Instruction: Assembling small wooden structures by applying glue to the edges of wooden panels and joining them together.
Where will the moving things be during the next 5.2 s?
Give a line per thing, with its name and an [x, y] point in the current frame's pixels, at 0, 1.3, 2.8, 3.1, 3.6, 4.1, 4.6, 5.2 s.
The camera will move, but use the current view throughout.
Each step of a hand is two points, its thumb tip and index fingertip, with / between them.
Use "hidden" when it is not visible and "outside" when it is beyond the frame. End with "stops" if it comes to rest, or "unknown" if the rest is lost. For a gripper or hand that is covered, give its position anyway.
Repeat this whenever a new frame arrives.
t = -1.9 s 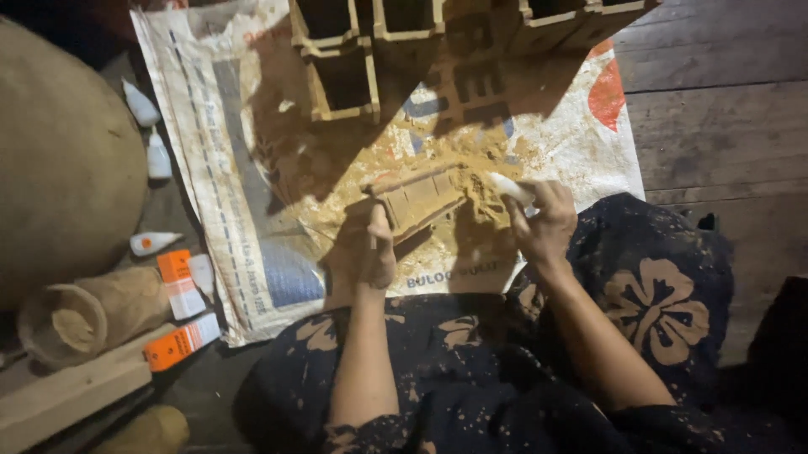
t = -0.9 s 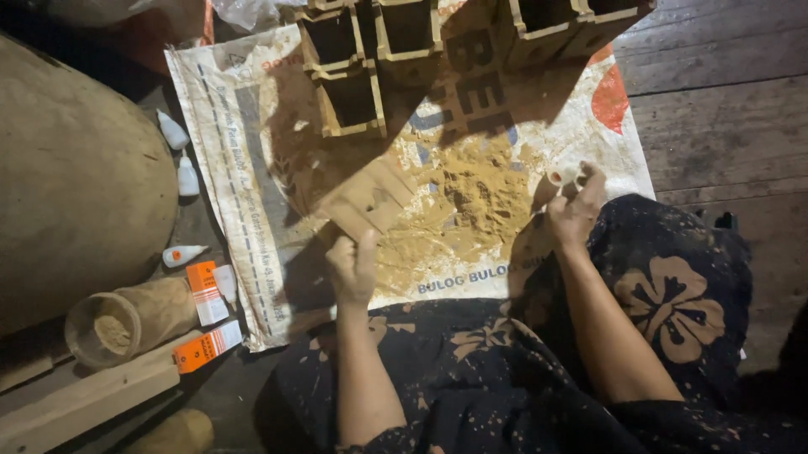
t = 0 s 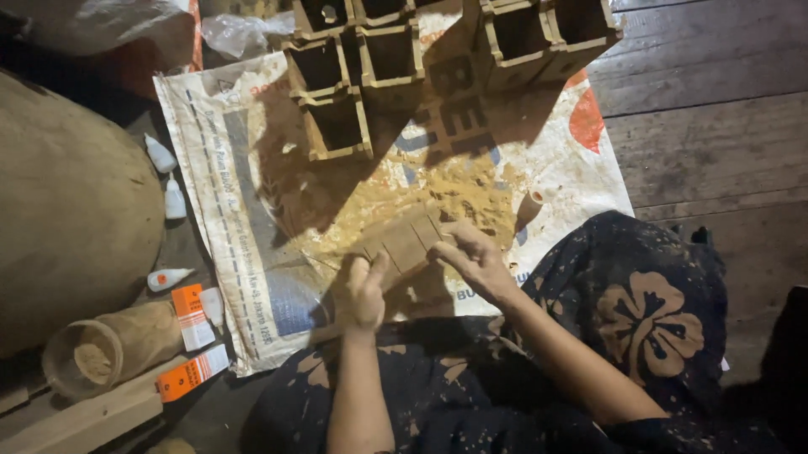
left hand: [381, 258]/[383, 275] [374, 238]/[381, 254] [397, 264]/[389, 259] stops
right hand: [434, 248]/[434, 230] [472, 203]/[471, 200] [441, 225]/[440, 207] [435, 224]/[437, 207] [445, 209]/[444, 201] [466, 220]/[464, 212] [432, 227]/[439, 213] [438, 216]/[437, 209]

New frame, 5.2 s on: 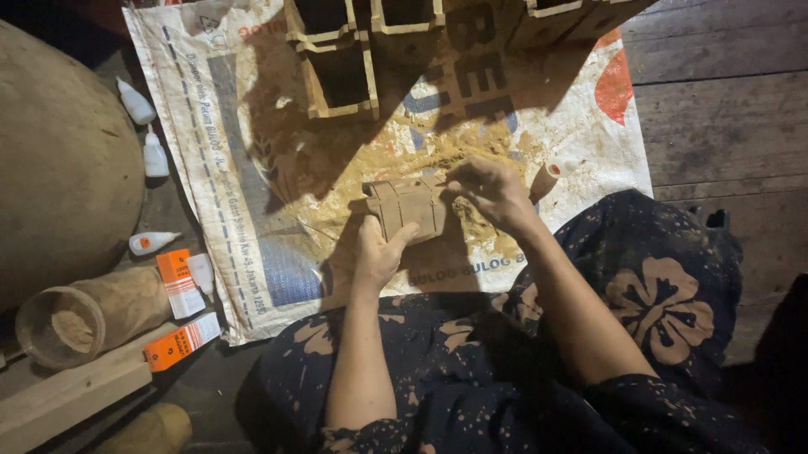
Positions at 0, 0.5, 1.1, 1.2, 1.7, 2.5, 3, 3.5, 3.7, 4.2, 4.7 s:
right hand: [452, 187]/[451, 179] [436, 194]/[440, 172] [481, 176]/[486, 182] [474, 173]/[481, 183] [415, 228]/[417, 191] [397, 235]/[397, 200] [412, 232]/[415, 195] [458, 193]/[458, 189] [478, 185]/[486, 188] [421, 182]/[432, 196] [388, 233]/[386, 199]

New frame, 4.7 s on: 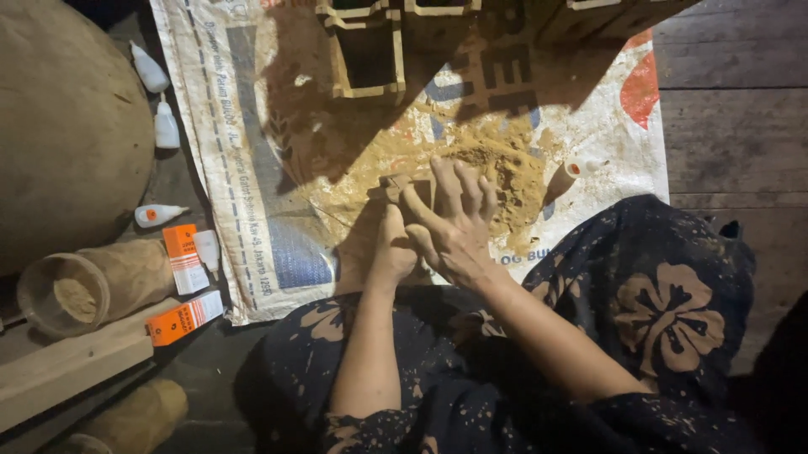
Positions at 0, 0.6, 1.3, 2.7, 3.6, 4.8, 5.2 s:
small slotted wooden box: [420, 198] [435, 196] [420, 197] [423, 197] [438, 196] [433, 195] [426, 195]
right hand: [406, 224]/[405, 189] [495, 170]/[498, 169] [421, 179]/[423, 188] [421, 208]/[412, 163] [502, 180]/[504, 172] [466, 182]/[467, 161] [437, 200]/[435, 167]

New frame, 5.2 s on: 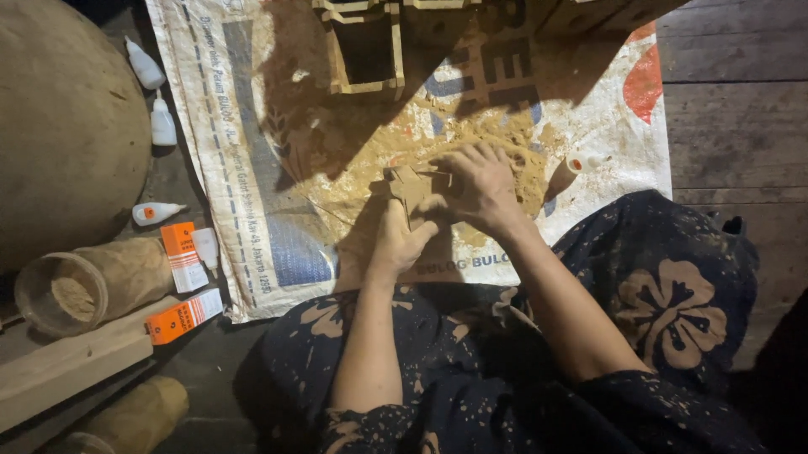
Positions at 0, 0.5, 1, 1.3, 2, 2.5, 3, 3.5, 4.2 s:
left hand: [432, 227]/[412, 219] [424, 232]/[411, 218] [445, 226]/[422, 216] [439, 223]/[416, 216] [437, 237]/[426, 201] [428, 229]/[413, 221] [441, 220]/[416, 216] [439, 225]/[419, 210] [434, 225]/[413, 215]
right hand: [437, 195]/[434, 162] [433, 174]/[432, 168] [506, 167]/[504, 168] [487, 159]/[489, 163] [410, 183]/[416, 178] [457, 156]/[455, 152] [511, 172]/[515, 174] [475, 165]/[480, 151] [504, 164]/[505, 165]

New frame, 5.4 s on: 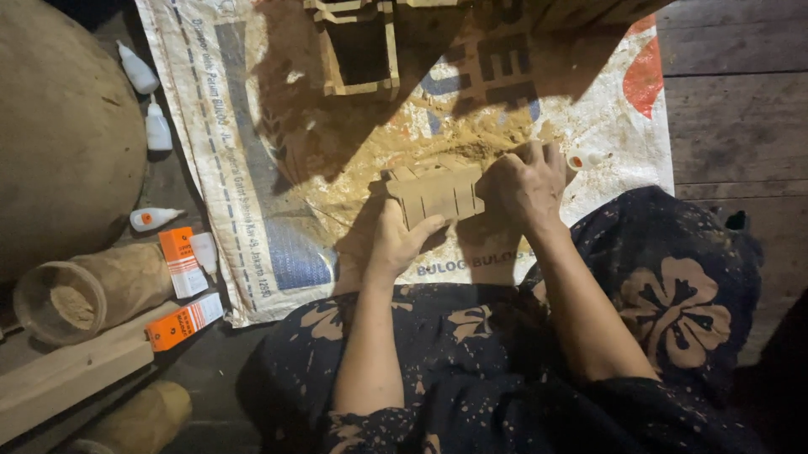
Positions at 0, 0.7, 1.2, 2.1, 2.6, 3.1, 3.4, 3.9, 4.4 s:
left hand: [440, 222]/[415, 214] [417, 233]/[411, 219] [460, 220]/[426, 222] [423, 231]/[417, 218] [444, 223]/[420, 219] [436, 228]/[416, 218] [434, 226]/[419, 218] [443, 226]/[418, 219] [440, 225]/[415, 218]
right hand: [500, 166]/[505, 169] [432, 171]/[428, 163] [504, 160]/[509, 162] [441, 169]/[434, 161] [507, 159]/[512, 158] [465, 171]/[467, 170] [442, 177]/[446, 161] [490, 148]/[485, 148] [465, 166]/[469, 166]

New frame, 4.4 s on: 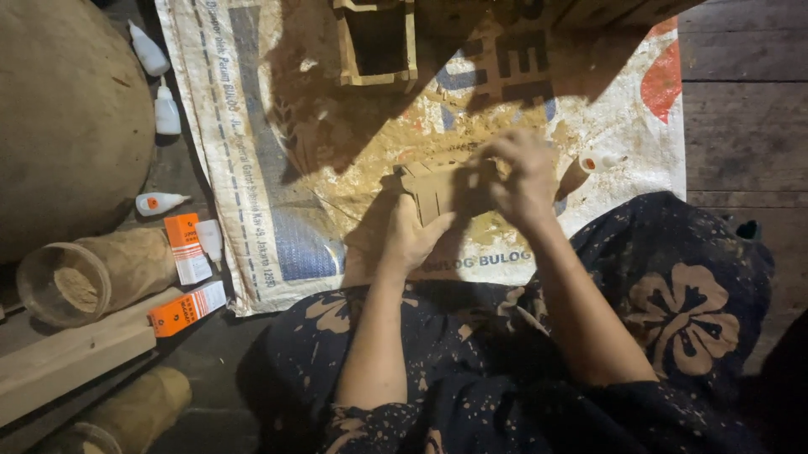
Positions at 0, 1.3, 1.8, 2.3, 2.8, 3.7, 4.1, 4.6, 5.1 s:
small slotted wooden box: [443, 189] [422, 273] [430, 273] [457, 286] [463, 293] [476, 263] [478, 284] stops
small white glue bottle: [587, 164] [587, 164] [512, 269] [501, 310] [500, 313] [470, 323] [466, 325] [466, 331] [464, 338]
left hand: [449, 221]/[424, 213] [432, 301]/[409, 274] [404, 295]/[398, 276] [420, 307]/[424, 262] [418, 309]/[451, 279] [420, 296]/[434, 262] [420, 321]/[458, 264] [424, 317]/[457, 266] [419, 313]/[456, 261]
right hand: [477, 163]/[481, 163] [523, 181]/[561, 149] [494, 264]/[509, 265] [498, 308]/[507, 294] [496, 308]/[500, 292] [484, 312]/[481, 305] [481, 316]/[478, 311] [477, 317]/[472, 314] [473, 323]/[471, 321]

